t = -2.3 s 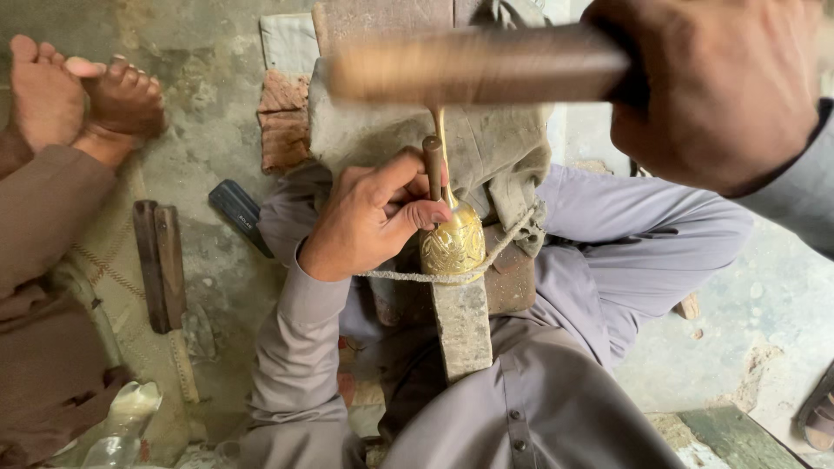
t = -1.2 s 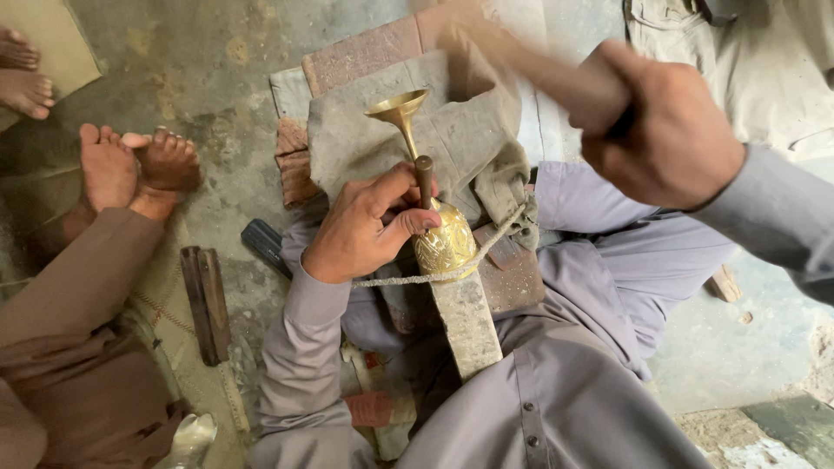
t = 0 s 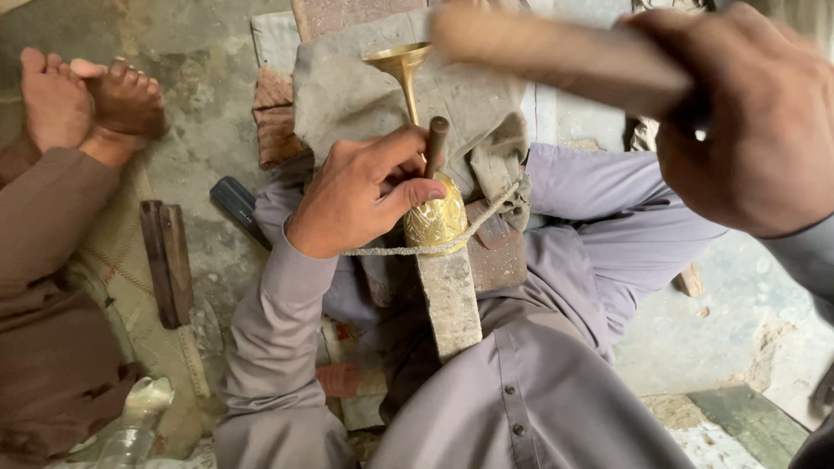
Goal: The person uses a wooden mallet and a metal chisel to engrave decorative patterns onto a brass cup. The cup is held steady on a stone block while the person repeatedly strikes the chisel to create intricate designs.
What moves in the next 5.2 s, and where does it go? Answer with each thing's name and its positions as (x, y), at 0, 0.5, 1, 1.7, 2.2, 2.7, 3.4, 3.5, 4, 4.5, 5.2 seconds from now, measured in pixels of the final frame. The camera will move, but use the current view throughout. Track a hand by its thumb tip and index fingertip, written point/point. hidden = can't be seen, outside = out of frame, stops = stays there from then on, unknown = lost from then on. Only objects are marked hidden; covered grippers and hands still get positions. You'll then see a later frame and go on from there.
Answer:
wooden mallet: (612, 72) (676, 69) (688, 95) (699, 96) (672, 119) (616, 150) (628, 137) (637, 134) (655, 108) (627, 60) (627, 82)
metal chisel: (434, 151) (434, 158) (450, 170) (451, 173) (448, 173) (445, 176) (446, 182) (447, 181) (437, 152) stops
left hand: (448, 191)/(428, 154) (444, 193)/(418, 163) (454, 204)/(448, 160) (451, 203)/(445, 162) (449, 203)/(442, 165) (455, 204)/(441, 168) (454, 207)/(442, 176) (455, 207)/(436, 177) (452, 189)/(427, 165) (453, 185)/(415, 166) (454, 186)/(426, 166)
right hand: (670, 116)/(651, 30) (642, 136)/(673, 62) (652, 148)/(675, 85) (674, 156)/(636, 102) (654, 141)/(640, 96) (665, 146)/(634, 102) (677, 152)/(663, 106) (678, 159)/(665, 109) (681, 133)/(686, 84) (674, 70)/(642, 14) (660, 82)/(645, 43)

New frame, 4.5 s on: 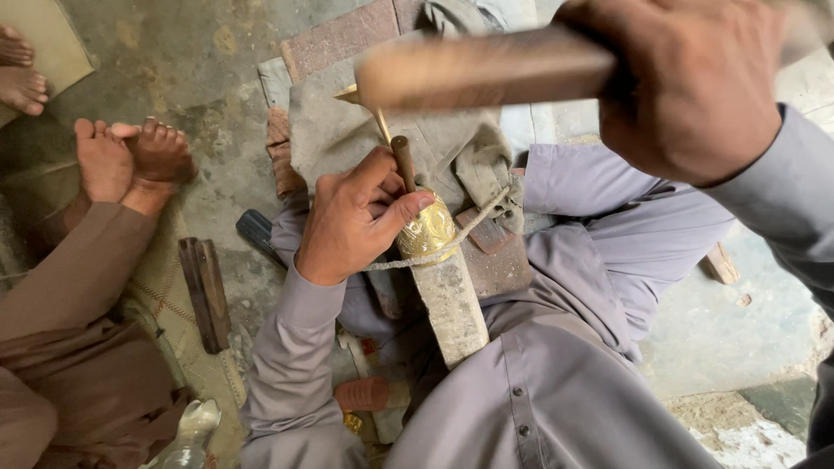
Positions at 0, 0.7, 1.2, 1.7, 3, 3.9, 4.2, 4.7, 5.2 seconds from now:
wooden mallet: (573, 63) (579, 82) (601, 113) (673, 124) (587, 94) (592, 74) (578, 101) (592, 87) (570, 106)
metal chisel: (405, 167) (411, 168) (446, 179) (463, 174) (427, 159) (426, 156) (428, 158) (420, 157) (420, 166)
left hand: (431, 196)/(397, 182) (433, 197)/(408, 181) (451, 213)/(438, 184) (462, 208)/(455, 175) (443, 192)/(424, 170) (438, 192)/(405, 177) (437, 198)/(411, 174) (431, 195)/(404, 175) (430, 206)/(411, 182)
right hand: (624, 64)/(573, 20) (614, 77)/(586, 45) (640, 123)/(619, 78) (621, 169)/(634, 132) (618, 96)/(605, 67) (618, 105)/(604, 62) (603, 104)/(583, 81) (623, 90)/(600, 60) (600, 112)/(583, 81)

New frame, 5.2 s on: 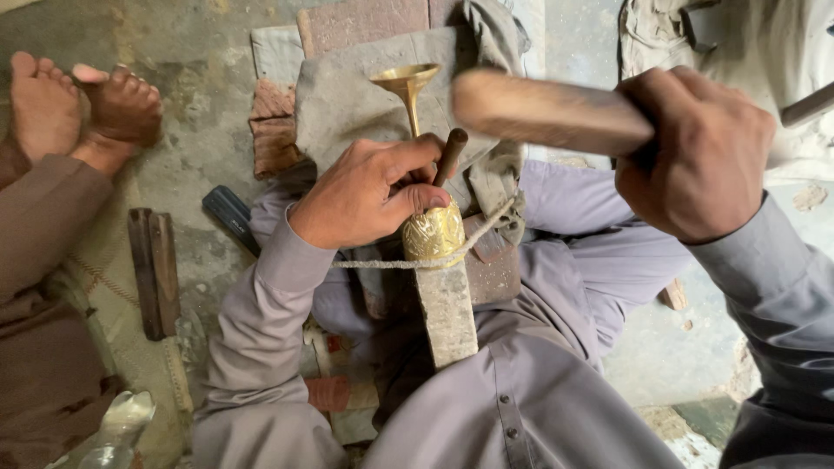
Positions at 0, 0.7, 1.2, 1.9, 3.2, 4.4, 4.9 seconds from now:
wooden mallet: (606, 122) (648, 275) (645, 261) (611, 213) (633, 204) (651, 208) (672, 200)
metal chisel: (448, 159) (375, 221) (342, 197) (494, 190) (503, 198) (509, 194) (511, 195)
thin gray rope: (430, 263) (409, 226) (410, 178) (319, 244) stops
left hand: (455, 202)/(434, 175) (379, 235)/(365, 228) (372, 213)/(354, 192) (498, 213)/(495, 168) (503, 222)/(501, 182) (506, 224)/(507, 183) (510, 232)/(505, 189)
right hand: (633, 132)/(625, 99) (616, 289)/(646, 270) (613, 275)/(642, 263) (593, 245)/(613, 194) (636, 241)/(645, 192) (666, 240)/(669, 194) (636, 257)/(656, 218)

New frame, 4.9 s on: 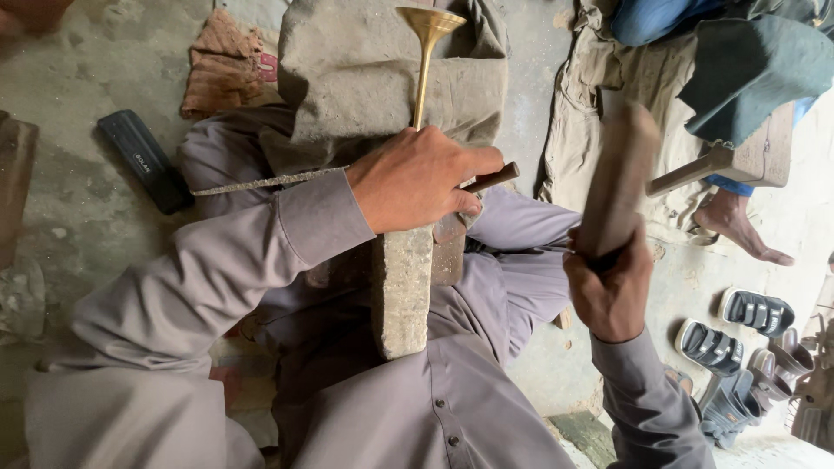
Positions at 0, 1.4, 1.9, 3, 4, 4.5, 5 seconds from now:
wooden mallet: (610, 208) (604, 231) (572, 278) (543, 265) (548, 218) (570, 189) (595, 178)
metal chisel: (489, 180) (480, 187) (437, 148) (396, 65) (418, 181) (434, 185) (419, 181)
left hand: (482, 215)/(484, 174) (475, 215)/(470, 181) (457, 172)/(443, 156) (421, 106)/(390, 82) (440, 215)/(430, 166) (439, 219)/(435, 171) (429, 211)/(420, 166)
right hand: (576, 255)/(595, 223) (606, 269)/(623, 221) (580, 316)/(595, 270) (538, 296)/(552, 266) (540, 249)/(558, 208) (587, 223)/(603, 168) (604, 218)/(618, 161)

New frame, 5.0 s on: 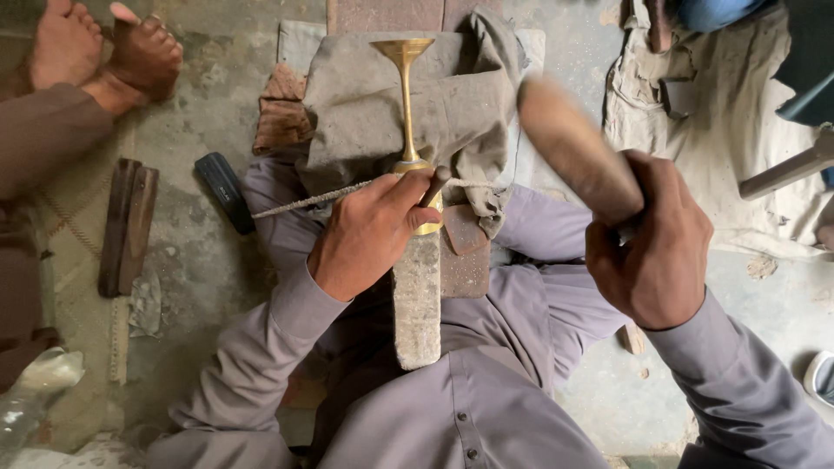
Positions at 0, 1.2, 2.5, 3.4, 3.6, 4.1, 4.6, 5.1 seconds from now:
wooden mallet: (599, 176) (591, 184) (605, 178) (602, 188) (596, 187) (540, 165) (405, 84) (414, 89)
metal chisel: (431, 190) (446, 193) (441, 197) (440, 203) (439, 202) (413, 192) (390, 183) (367, 198)
brass goblet: (412, 167) (412, 167) (412, 167) (412, 167) (412, 167) (412, 167) (435, 208) (445, 197)
left hand: (443, 217)/(431, 177) (448, 220)/(442, 179) (447, 219)/(441, 178) (447, 225)/(441, 183) (448, 220)/(442, 178) (441, 204)/(425, 194) (403, 197)/(390, 182) (392, 211)/(377, 203)
right hand: (616, 216)/(618, 157) (624, 212)/(620, 159) (632, 199)/(623, 167) (628, 196)/(625, 151) (623, 196)/(616, 153) (567, 149)/(548, 130) (405, 64)/(426, 62) (435, 117)/(448, 39)

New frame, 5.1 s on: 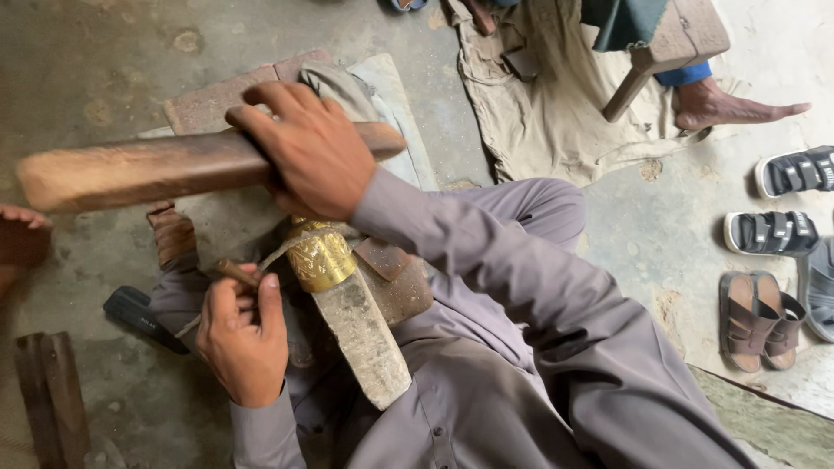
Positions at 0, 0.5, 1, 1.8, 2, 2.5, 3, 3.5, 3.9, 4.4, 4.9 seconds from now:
wooden mallet: (228, 162) (459, 183) (464, 197) (371, 232) (366, 236) (401, 217) (425, 197) (454, 203) (451, 206) (450, 199) (438, 188)
metal chisel: (240, 275) (264, 272) (256, 248) (269, 280) (274, 292) (246, 272) (318, 246) stops
brass goblet: (313, 241) (298, 228) (298, 228) (288, 237) (291, 236) (285, 230) stops
left hand: (271, 275)/(253, 275) (294, 272)/(272, 260) (287, 252)/(261, 235) (297, 286)/(271, 270) (310, 283)/(279, 265) (284, 276)/(255, 264) (335, 264)/(309, 231) stops
right hand: (266, 176)/(233, 109) (446, 227)/(463, 185) (468, 233)/(464, 187) (400, 284)/(361, 264) (399, 285)/(343, 252) (411, 268)/(394, 226) (451, 226)/(439, 177) (478, 212)/(450, 166) stops

